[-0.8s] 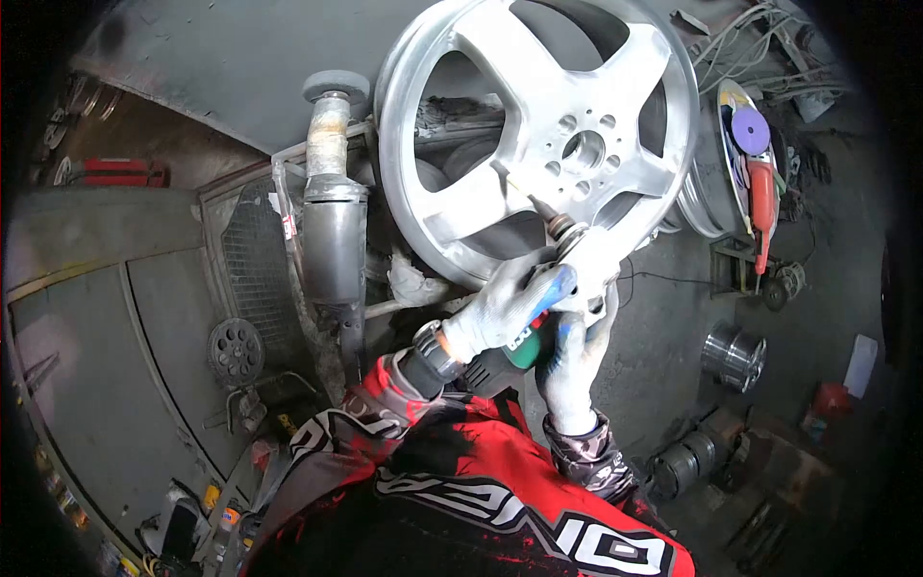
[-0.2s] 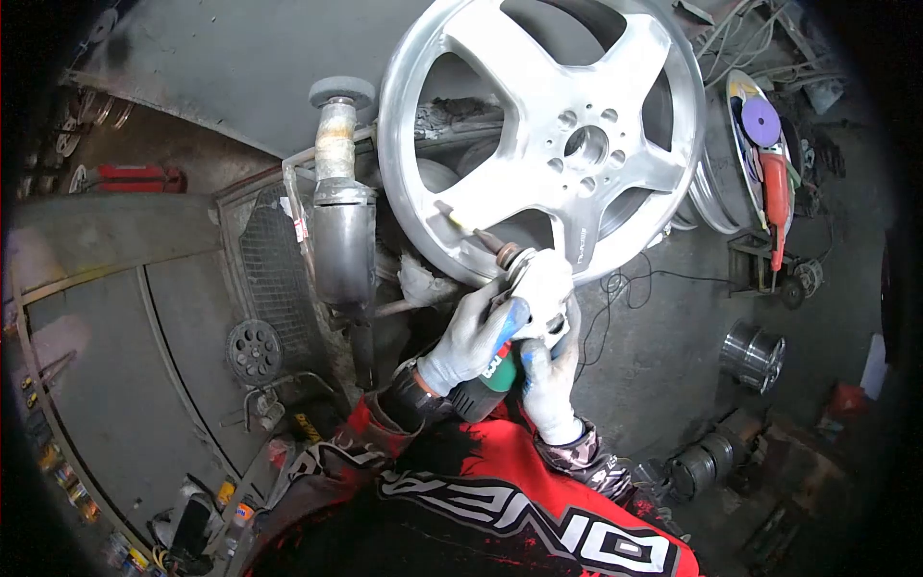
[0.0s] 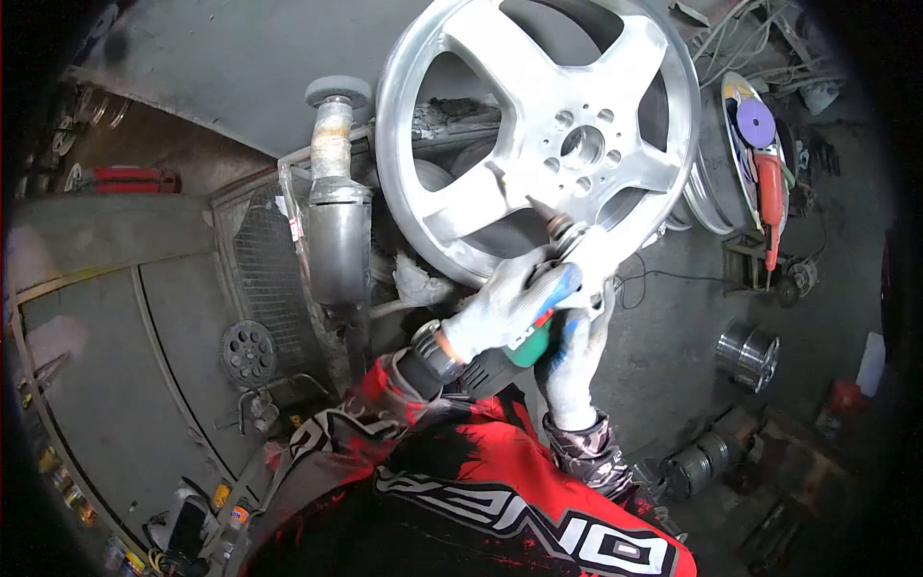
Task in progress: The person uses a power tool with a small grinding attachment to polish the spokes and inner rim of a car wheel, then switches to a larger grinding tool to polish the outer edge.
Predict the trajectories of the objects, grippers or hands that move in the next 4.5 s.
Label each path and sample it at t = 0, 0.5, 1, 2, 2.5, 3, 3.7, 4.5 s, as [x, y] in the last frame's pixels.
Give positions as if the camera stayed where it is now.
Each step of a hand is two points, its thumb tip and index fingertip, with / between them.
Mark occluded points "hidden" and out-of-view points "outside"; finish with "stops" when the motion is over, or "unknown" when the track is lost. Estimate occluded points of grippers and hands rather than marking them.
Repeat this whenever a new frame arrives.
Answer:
left hand: [560, 293]/[567, 258] [527, 313]/[529, 284] [591, 281]/[573, 266] [564, 290]/[592, 256] [573, 283]/[598, 253] [564, 293]/[582, 262] [544, 304]/[564, 273] [570, 279]/[573, 250]
right hand: [573, 303]/[599, 264] [527, 337]/[545, 290] [606, 295]/[583, 260] [611, 291]/[576, 251] [614, 284]/[579, 245] [605, 289]/[569, 252] [588, 303]/[557, 265] [611, 294]/[584, 251]

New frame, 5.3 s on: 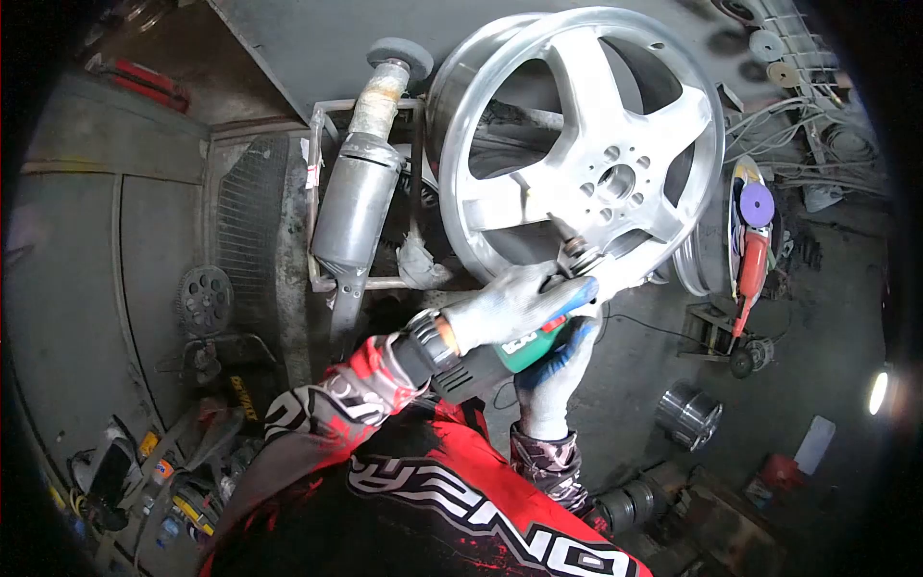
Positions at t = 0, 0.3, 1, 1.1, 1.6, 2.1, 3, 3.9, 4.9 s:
left hand: [581, 286]/[566, 292] [563, 296]/[557, 297] [594, 280]/[596, 275] [593, 275]/[591, 279] [529, 310]/[546, 281] [547, 284]/[563, 267] [469, 301]/[501, 283] [422, 277]/[464, 290] [446, 264]/[468, 273]
right hand: [592, 319]/[583, 286] [572, 326]/[582, 292] [599, 307]/[620, 286] [594, 307]/[616, 284] [541, 327]/[576, 294] [563, 309]/[601, 284] [459, 353]/[541, 306] [408, 351]/[503, 294] [426, 330]/[518, 280]

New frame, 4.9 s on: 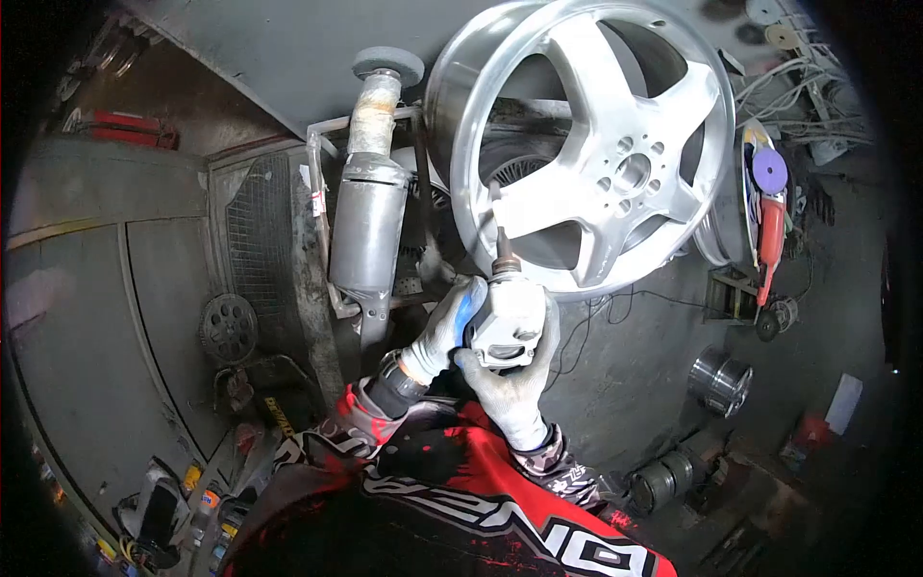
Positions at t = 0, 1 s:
left hand: [469, 279]/[491, 284] [551, 240]/[580, 265]
right hand: [457, 355]/[544, 293] [530, 319]/[612, 273]

